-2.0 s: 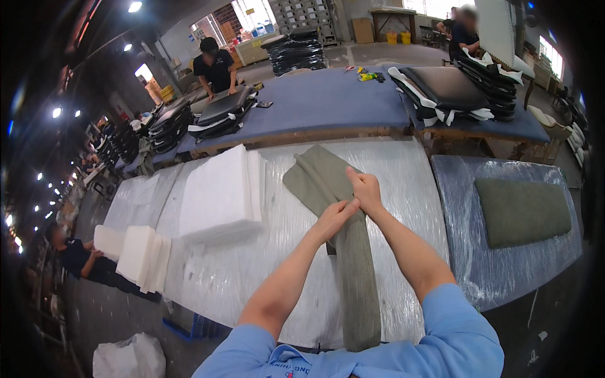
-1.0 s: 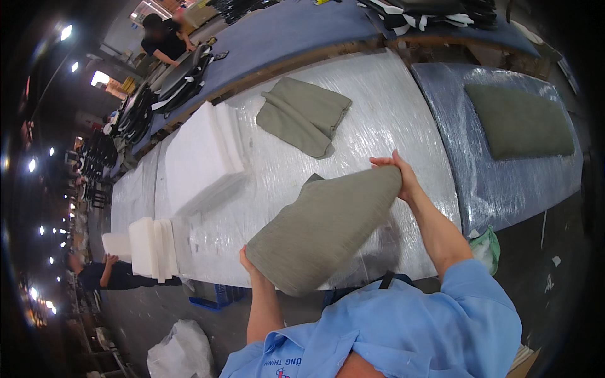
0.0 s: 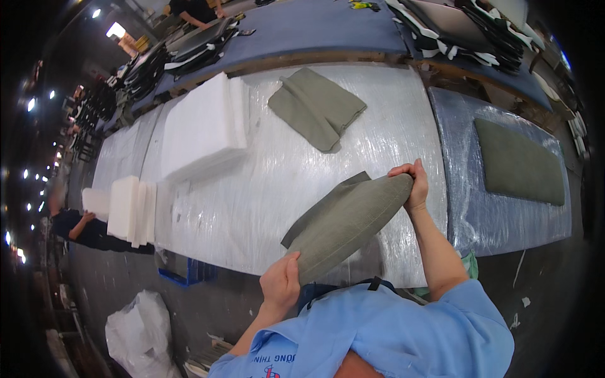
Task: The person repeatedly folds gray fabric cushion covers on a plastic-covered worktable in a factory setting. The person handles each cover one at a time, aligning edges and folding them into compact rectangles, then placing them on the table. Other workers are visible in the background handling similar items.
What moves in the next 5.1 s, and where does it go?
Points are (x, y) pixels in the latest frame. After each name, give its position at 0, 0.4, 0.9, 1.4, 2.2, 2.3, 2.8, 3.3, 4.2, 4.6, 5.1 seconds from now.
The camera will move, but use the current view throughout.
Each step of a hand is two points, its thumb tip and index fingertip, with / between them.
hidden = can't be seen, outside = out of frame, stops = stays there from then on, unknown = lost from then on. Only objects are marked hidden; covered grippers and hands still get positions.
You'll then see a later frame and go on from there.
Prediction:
gray-green covered cushion: (346, 223) (348, 221) (341, 236) (321, 305) outside stops
left hand: (293, 260)/(297, 255) (287, 264)/(293, 258) (307, 268)/(314, 261) (293, 353)/(300, 343) outside outside outside outside outside (393, 368)/(394, 364) (430, 359)/(428, 354)
right hand: (420, 157)/(393, 172) (410, 167)/(395, 170) (370, 220)/(363, 227) (338, 282)/(338, 283) outside outside/(244, 377) outside/(248, 371) outside/(247, 374) (280, 371)/(280, 367) outside outside

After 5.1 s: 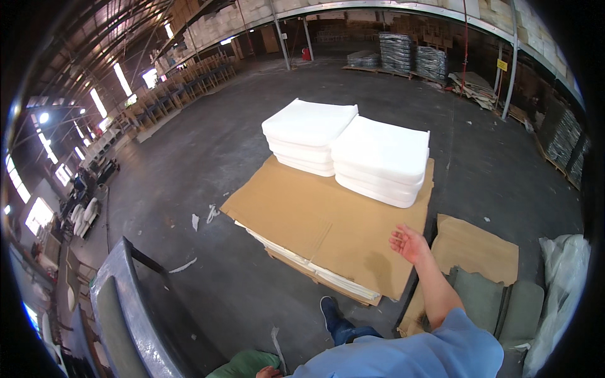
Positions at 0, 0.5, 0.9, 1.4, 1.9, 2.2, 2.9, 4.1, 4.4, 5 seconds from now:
white foam seat pad: (381, 149) (381, 149) (382, 150) (384, 143) (392, 137) (398, 184) outside outside outside outside
left hand: (279, 354)/(281, 354) (264, 291)/(266, 293) (258, 271)/(261, 273) (262, 260)/(264, 263) (269, 250)/(272, 252) (282, 252)/(285, 254) (312, 333)/(314, 330) outside unknown
right hand: (402, 224)/(395, 226) (368, 164)/(369, 177) (375, 160)/(373, 170) (381, 142)/(378, 146) (393, 140)/(398, 146) (420, 207)/(424, 208) outside outside outside outside

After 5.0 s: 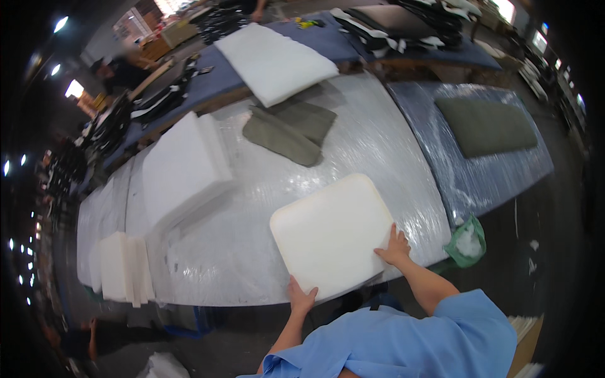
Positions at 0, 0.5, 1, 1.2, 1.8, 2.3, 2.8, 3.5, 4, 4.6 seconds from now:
white foam seat pad: (333, 235) (340, 234) (352, 233) stops
left hand: (316, 286)/(287, 274) (317, 290)/(283, 269) (336, 313)/(321, 310) (360, 304)/(348, 300) (424, 265)/(418, 254) (423, 267)/(418, 257) (460, 251)/(465, 235) (473, 234)/(464, 236) (459, 225)/(456, 226) (463, 227)/(458, 225)
right hand: (376, 250)/(396, 223) (376, 260)/(391, 230) (472, 243)/(474, 243) (471, 240)/(472, 241) (470, 237)/(469, 238) (481, 246)/(479, 242) (473, 254)/(471, 250) (470, 250)/(471, 245) (474, 236)/(475, 226) (470, 225)/(468, 222)

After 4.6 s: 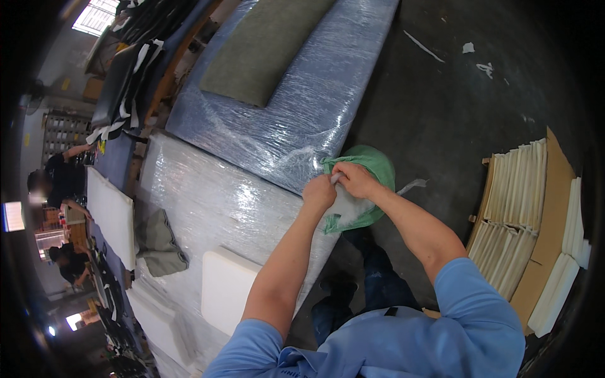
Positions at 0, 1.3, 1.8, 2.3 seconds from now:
wad of white fiber stuffing: (344, 196) (330, 202) (289, 239) (248, 290)
left hand: (335, 182)/(329, 183) (333, 207)/(334, 206) (285, 254)/(287, 242) (236, 302)/(245, 286)
right hand: (339, 176)/(335, 173) (344, 202)/(340, 198) (316, 225)/(312, 208) (260, 280)/(254, 264)

